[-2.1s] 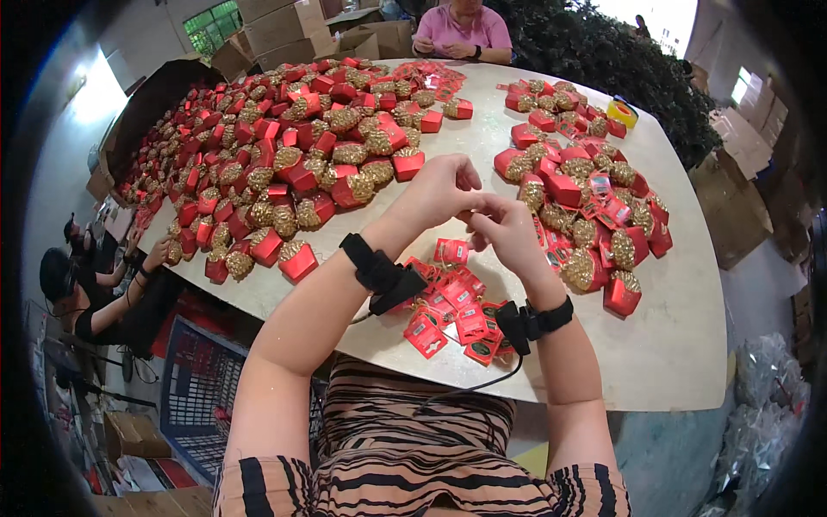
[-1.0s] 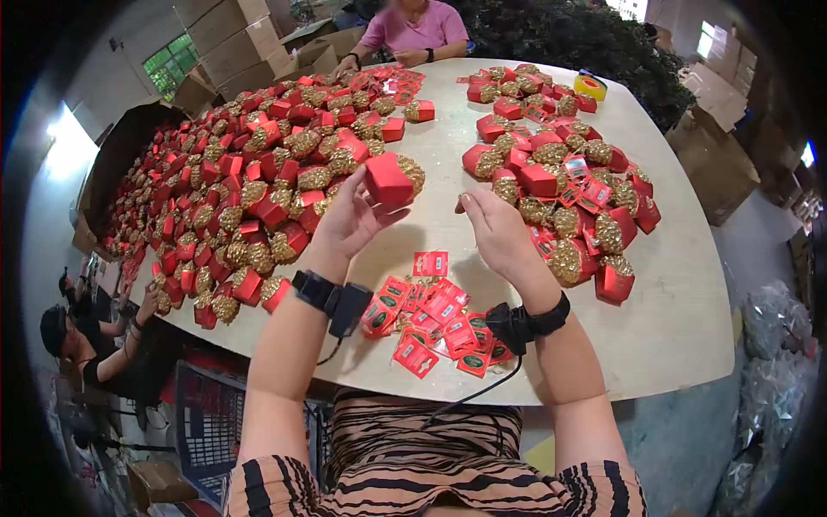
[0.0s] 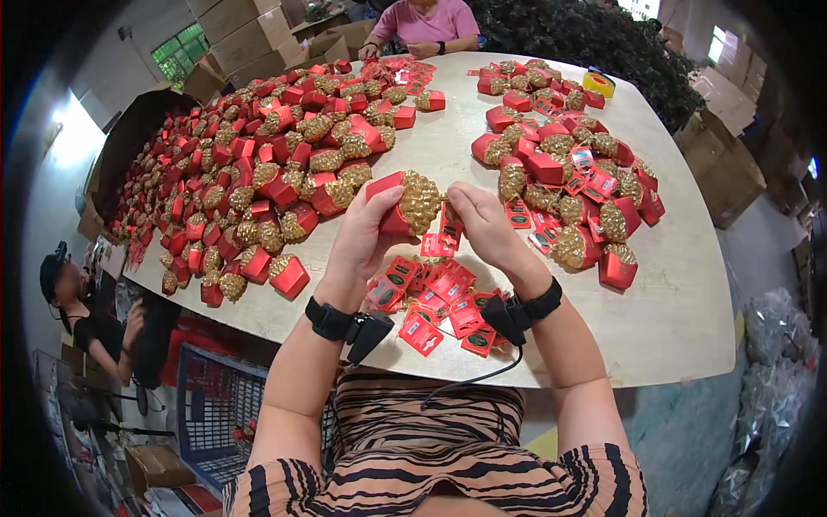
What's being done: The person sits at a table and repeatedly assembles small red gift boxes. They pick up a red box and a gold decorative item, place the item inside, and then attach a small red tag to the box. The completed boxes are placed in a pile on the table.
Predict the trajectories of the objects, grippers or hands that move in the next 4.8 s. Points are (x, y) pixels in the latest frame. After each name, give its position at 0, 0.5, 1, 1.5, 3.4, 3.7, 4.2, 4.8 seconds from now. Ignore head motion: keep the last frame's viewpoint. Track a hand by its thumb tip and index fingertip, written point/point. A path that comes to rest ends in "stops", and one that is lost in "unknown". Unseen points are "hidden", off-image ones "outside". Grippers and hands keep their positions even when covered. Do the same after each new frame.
red and gold fries-box ornament: (403, 203) (407, 206) (580, 161) hidden hidden hidden hidden hidden
red and gold fries-box ornament: hidden hidden hidden hidden (323, 234) (386, 218) (401, 217) (402, 213)
left hand: (393, 186)/(407, 180) (400, 192)/(399, 181) (433, 233)/(426, 207) (436, 247)/(428, 229) (301, 233)/(326, 226) (366, 211)/(396, 206) (387, 211)/(405, 201) (399, 209)/(409, 192)
right hand: (451, 192)/(455, 214) (445, 198)/(444, 217) (565, 153)/(586, 142) (496, 188)/(499, 179) (454, 194)/(445, 193) (444, 200)/(442, 216) (444, 192)/(446, 210) (445, 191)/(439, 210)

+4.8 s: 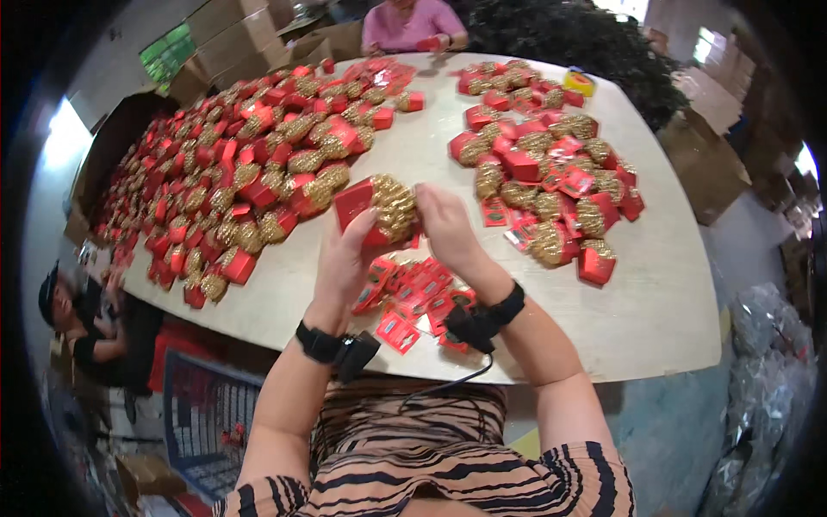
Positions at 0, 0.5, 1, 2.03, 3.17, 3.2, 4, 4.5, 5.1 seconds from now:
red and gold fries-box ornament: (376, 211) (554, 155) hidden hidden hidden hidden hidden hidden hidden
red and gold fries-box ornament: hidden hidden hidden (309, 189) (359, 231) (362, 229) (373, 230) (431, 179) hidden
small red hang tag: hidden (361, 290) (360, 288) (400, 234) (403, 235) (404, 235) (407, 246) (463, 203) hidden
left hand: (372, 207)/(383, 190) (325, 226)/(320, 210) (365, 305)/(352, 271) (332, 200)/(309, 186) (331, 212)/(353, 206) (335, 212)/(357, 205) (352, 209)/(361, 203) (356, 204)/(359, 197) (380, 276)/(370, 255)
right hand: (419, 188)/(413, 207) (541, 150)/(554, 137) (437, 209)/(440, 194) (403, 217)/(401, 209) (404, 210)/(406, 222) (405, 207)/(408, 222) (406, 203)/(413, 222) (471, 165)/(473, 176) (458, 182)/(461, 173)

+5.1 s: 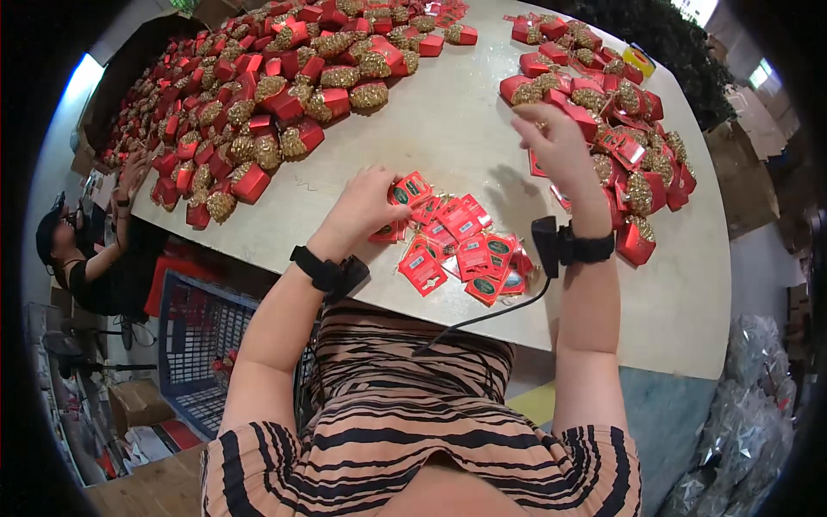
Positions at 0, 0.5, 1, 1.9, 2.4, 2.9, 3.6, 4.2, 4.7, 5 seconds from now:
red and gold fries-box ornament: (368, 96) (368, 96) (368, 96) hidden hidden (391, 106) (421, 107) (433, 101) stops
small red hang tag: (410, 191) (441, 147) (441, 161) (493, 147) (496, 150) (485, 161) (476, 177) (469, 179) stops
left hand: (410, 208)/(401, 183) (440, 172)/(444, 149) (435, 188)/(445, 154) (387, 109)/(382, 86) (386, 122)/(394, 95) (365, 101)/(388, 98) (407, 102)/(421, 95) (433, 101)/(428, 86) (442, 105)/(423, 85) (443, 101)/(433, 83)
right hand: (516, 122)/(518, 114) (449, 156)/(442, 134) (486, 141)/(478, 129) (517, 114)/(513, 94) (527, 105)/(509, 95) (489, 124)/(479, 107) (474, 125)/(465, 138) (490, 113)/(477, 144) (488, 115)/(472, 140) (488, 109)/(467, 133)

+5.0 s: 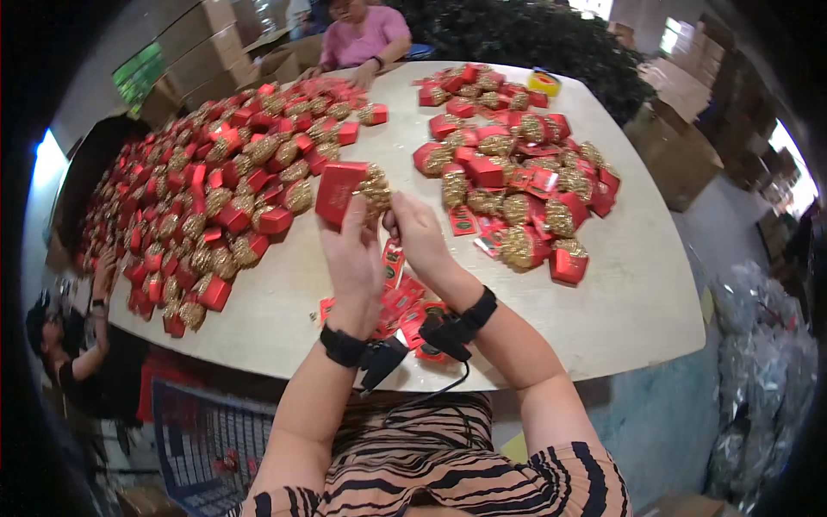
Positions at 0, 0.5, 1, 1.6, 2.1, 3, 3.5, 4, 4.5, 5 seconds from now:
red and gold fries-box ornament: (353, 194) (529, 170) hidden hidden hidden hidden hidden hidden hidden hidden
red and gold fries-box ornament: (340, 196) (340, 196) (340, 196) (340, 196) (340, 196) (334, 196) (349, 197) (362, 197) (364, 195) (374, 181)
small red hang tag: (335, 313) (335, 313) (332, 308) (349, 249) (361, 218) (386, 230) (388, 227) (394, 232) (396, 227) (400, 223)
left hand: (353, 199)/(344, 182) (336, 266)/(329, 248) (341, 324)/(334, 285) (352, 247)/(352, 225) (369, 219)/(366, 223) (342, 188)/(342, 187) (322, 179)/(340, 175) (343, 185)/(352, 177) (343, 187)/(352, 176) (356, 169)/(364, 157)
right hand: (395, 193)/(384, 218) (515, 164)/(535, 150) (407, 235)/(405, 214) (361, 272)/(363, 254) (378, 235)/(366, 234) (397, 204)/(389, 211) (393, 206)/(396, 214) (409, 194)/(411, 213) (411, 192)/(409, 211) (419, 182)/(414, 204)

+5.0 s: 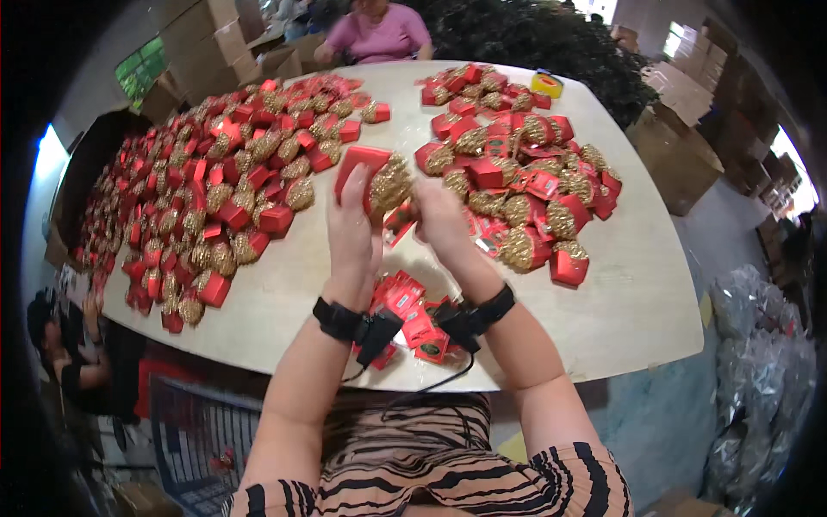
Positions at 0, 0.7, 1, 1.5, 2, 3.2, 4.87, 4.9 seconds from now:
red and gold fries-box ornament: (298, 194) (298, 194) (298, 194) (298, 194) (298, 194) (344, 206) (360, 209) (359, 210)
small red hang tag: hidden (329, 311) (320, 283) (325, 245) (356, 238) (405, 233) (385, 245) (382, 245)
left hand: (356, 168)/(364, 155) (336, 319)/(325, 297) (330, 295)/(320, 270) (338, 261)/(330, 240) (367, 257)/(370, 242) (354, 196)/(339, 191) (372, 205)/(339, 189) (372, 207)/(340, 191)
right hand: (419, 181)/(414, 204) (447, 170)/(447, 157) (358, 274)/(350, 234) (374, 248)/(360, 234) (389, 219)/(372, 207) (405, 200)/(404, 214) (399, 201)/(397, 215) (399, 202)/(395, 215)

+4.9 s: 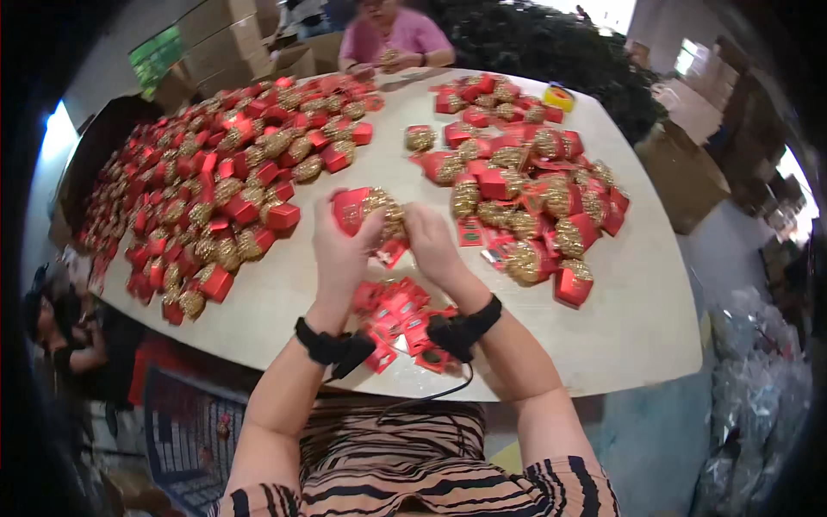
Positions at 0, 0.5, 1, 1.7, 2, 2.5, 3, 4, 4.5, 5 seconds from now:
red and gold fries-box ornament: (368, 215) (532, 167) hidden hidden hidden hidden hidden hidden hidden hidden
red and gold fries-box ornament: (280, 216) (280, 216) (280, 216) (280, 216) (280, 216) (302, 193) (348, 222) (363, 232) (418, 189) hidden
small red hang tag: (363, 294) (363, 294) (359, 290) (343, 250) (383, 247) (404, 241) (401, 242) (393, 244) (438, 213) hidden
left hand: (381, 212)/(349, 194) (374, 266)/(365, 235) (357, 290)/(352, 278) (341, 235)/(348, 232) (340, 229)/(324, 214) (315, 201)/(303, 187) (325, 212)/(350, 204) (344, 227)/(364, 214) (367, 207)/(370, 196) (397, 270)/(399, 263)
right hand: (408, 208)/(403, 221) (520, 168)/(538, 158) (425, 214)/(426, 204) (389, 241)/(379, 232) (401, 224)/(389, 214) (407, 208)/(393, 207) (396, 234)/(390, 226) (404, 210)/(404, 226) (453, 177)/(450, 192) (473, 189)/(477, 179)

